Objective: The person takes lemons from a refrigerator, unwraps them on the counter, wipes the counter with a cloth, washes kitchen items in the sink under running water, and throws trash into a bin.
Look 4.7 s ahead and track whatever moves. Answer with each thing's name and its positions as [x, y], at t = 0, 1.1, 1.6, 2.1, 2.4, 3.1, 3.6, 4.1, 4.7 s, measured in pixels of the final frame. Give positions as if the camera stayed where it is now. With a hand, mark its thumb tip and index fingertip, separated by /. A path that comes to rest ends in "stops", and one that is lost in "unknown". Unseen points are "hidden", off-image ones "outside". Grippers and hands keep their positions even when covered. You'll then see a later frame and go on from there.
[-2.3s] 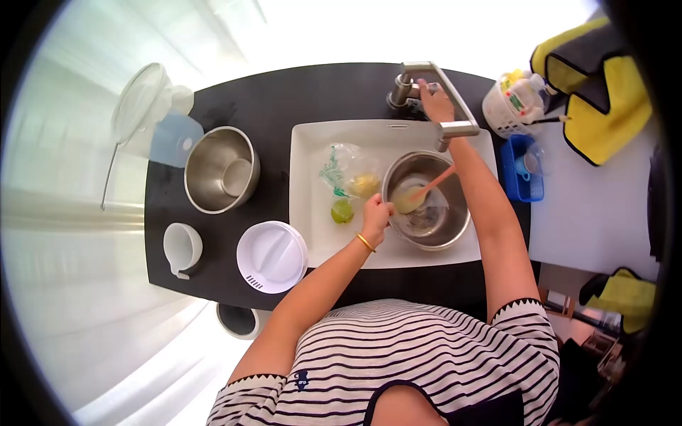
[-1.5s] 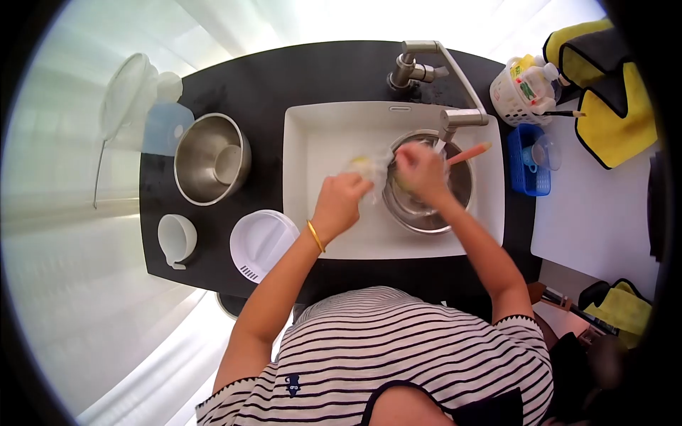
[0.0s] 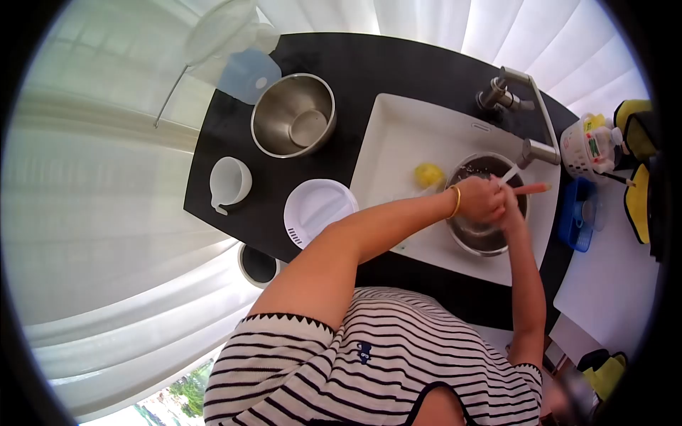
small greenish lemon: hidden [442, 198] [223, 175] [231, 188] stops
large yellow lemon: [428, 176] [428, 176] [428, 176] [426, 168] [456, 188] [440, 207] [434, 209] [430, 204] [414, 210]
clear cling wrap: hidden hidden [430, 182] [426, 169] [460, 188] [456, 203] [453, 208] [441, 217] [434, 200]
left hand: [501, 197]/[494, 190] [436, 213]/[432, 188] [232, 177]/[219, 168] [356, 193]/[357, 172] [458, 201]/[460, 168] [436, 206]/[444, 191] [429, 225]/[442, 186] [435, 225]/[442, 185] [418, 234]/[428, 192]
right hand: [500, 173]/[493, 176] [474, 217]/[473, 214] [453, 179]/[452, 174] [423, 170]/[426, 157] [475, 181]/[462, 178] [469, 209]/[470, 204] [473, 198]/[472, 198] [452, 217]/[454, 205] [437, 188]/[437, 189]

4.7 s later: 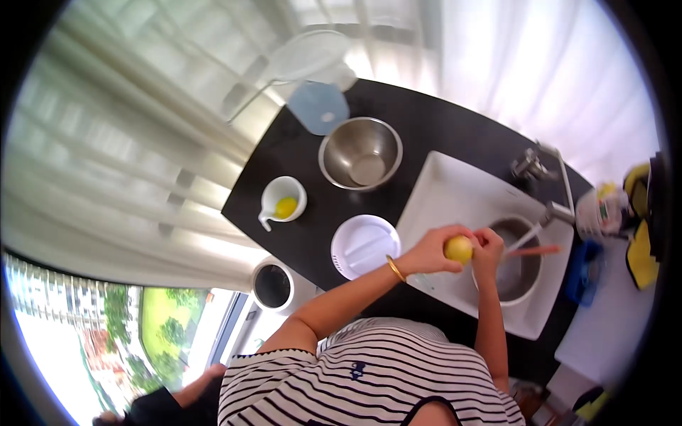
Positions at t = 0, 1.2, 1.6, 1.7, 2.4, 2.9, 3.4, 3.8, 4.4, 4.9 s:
large yellow lemon: [458, 249] [475, 207] [529, 242] [527, 243] [515, 248] [516, 250] [502, 255] [488, 261] [305, 188] [288, 182]
spatula with orange handle: [525, 251] [525, 251] [525, 251] [525, 251] [525, 251] [525, 251] [525, 251] [525, 251] [521, 262] [509, 268]
metal faucet lever: [547, 174] [547, 174] [547, 174] [547, 174] [547, 174] [547, 174] [547, 174] [547, 188] hidden hidden
left hand: [459, 269]/[471, 236] [484, 225]/[479, 193] [526, 253]/[525, 240] [529, 256]/[525, 247] [524, 233]/[521, 233] [522, 243]/[514, 235] [506, 267]/[505, 246] [487, 276]/[486, 250] [316, 199]/[294, 180] [293, 197]/[284, 175]
right hand: [473, 236]/[473, 237] [452, 250]/[456, 234] [518, 237]/[521, 229] [521, 239]/[524, 232] [521, 231]/[520, 230] [522, 242]/[521, 236] [532, 242]/[528, 249] [544, 187]/[549, 184] [523, 276]/[523, 271] [480, 277]/[482, 271]

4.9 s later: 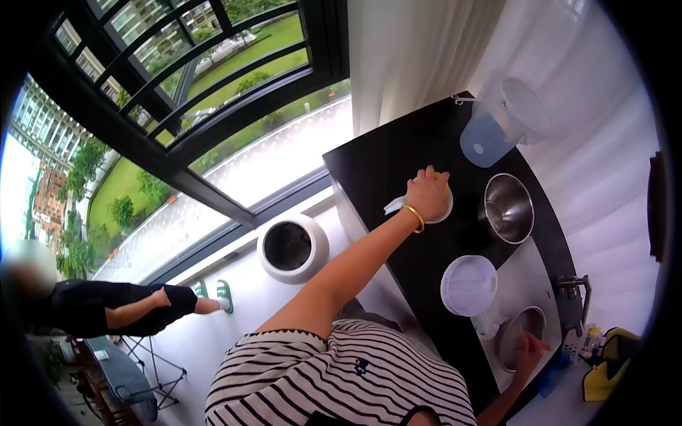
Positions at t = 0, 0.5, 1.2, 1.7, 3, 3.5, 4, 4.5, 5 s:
black-framed window screen with lock handle: [202, 64] [202, 64] [202, 64] [202, 64] [266, 32] [251, 32] [51, 265] [32, 249] [32, 249]
left hand: [442, 201]/[445, 175] [513, 321]/[528, 311] [435, 296]/[439, 291] [419, 227]/[425, 217] outside [259, 22]/outside [113, 364]/[81, 359] [135, 405]/[134, 417] [173, 113]/[170, 108]
right hand: [527, 339]/[527, 335] [536, 319]/[537, 316] [550, 276]/[552, 269] [552, 288]/[556, 280] outside outside [387, 30]/[391, 21] outside outside

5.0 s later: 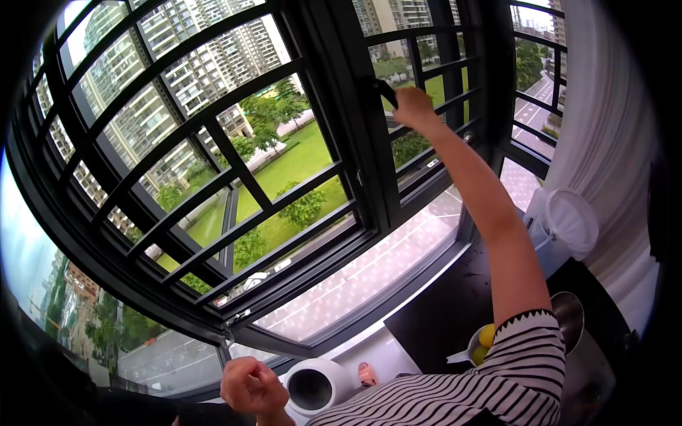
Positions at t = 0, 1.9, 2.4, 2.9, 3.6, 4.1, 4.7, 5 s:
black-framed window screen with plain handle: [421, 85] [522, 88] stops
black-framed glass casement window: [437, 85] hidden hidden [413, 49] [388, 52] hidden hidden hidden

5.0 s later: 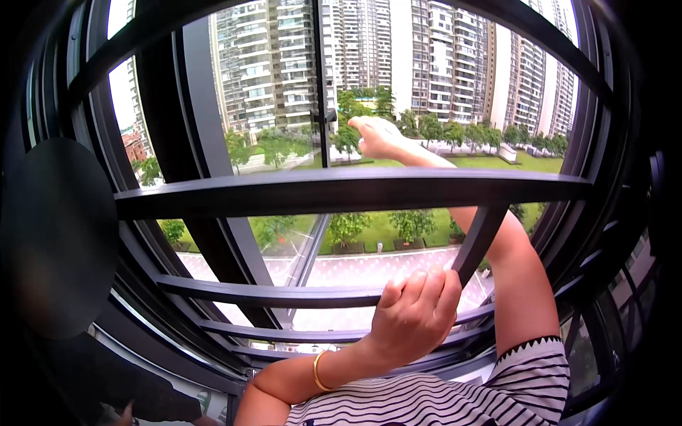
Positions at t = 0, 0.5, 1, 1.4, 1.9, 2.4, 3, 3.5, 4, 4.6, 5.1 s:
black-framed window screen with lock handle: hidden hidden hidden hidden hidden hidden hidden outside [449, 353] [392, 151] [406, 179]
black-framed window screen with plain handle: [636, 278] [636, 278] [636, 278] [636, 278] [636, 278] [636, 278] [636, 278] [636, 278] [636, 278] [614, 283] [593, 252]
black-framed glass casement window: [266, 122] [271, 107] [295, 122] [328, 172] [395, 166] [352, 170] [366, 139] stops
left hand: [450, 301]/[448, 275] [456, 287]/[451, 272] [455, 291]/[452, 272] [460, 294]/[456, 275] [460, 297]/[456, 282] [456, 299]/[457, 284] unknown
right hand: [364, 142]/[353, 123] [327, 125]/[327, 125] [370, 130]/[367, 133] [447, 172]/[447, 167] [498, 233]/[498, 226] [502, 257]/[497, 241] outside/[429, 415] unknown

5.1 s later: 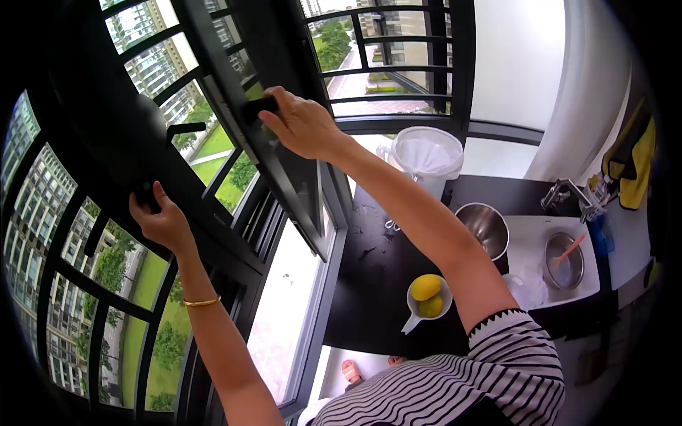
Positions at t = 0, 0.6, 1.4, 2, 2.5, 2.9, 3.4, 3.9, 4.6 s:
black-framed window screen with lock handle: [80, 261] [102, 272] [102, 272] hidden hidden hidden hidden hidden hidden
black-framed window screen with plain handle: [250, 106] [217, 90] [220, 109] stops
black counter with white sink: [485, 261] [485, 261] [485, 261] [477, 267] [481, 266] [481, 267] [480, 271] [483, 274] [475, 298]
left hand: [156, 179]/[138, 188] [185, 238]/[158, 236] [364, 230]/[366, 224] [352, 253]/[352, 240] [364, 208]/[364, 196] [387, 202]/[390, 189] [414, 204]/[413, 193] [390, 233]/[399, 205] [377, 153]/[373, 149]
right hand: [262, 114]/[273, 96] [174, 147]/[193, 148] [379, 331]/[379, 330] [432, 359]/[437, 357] [488, 344]/[484, 359] [489, 337]/[483, 361] [488, 338]/[483, 365] [488, 341]/[481, 363] [485, 356]/[481, 376]

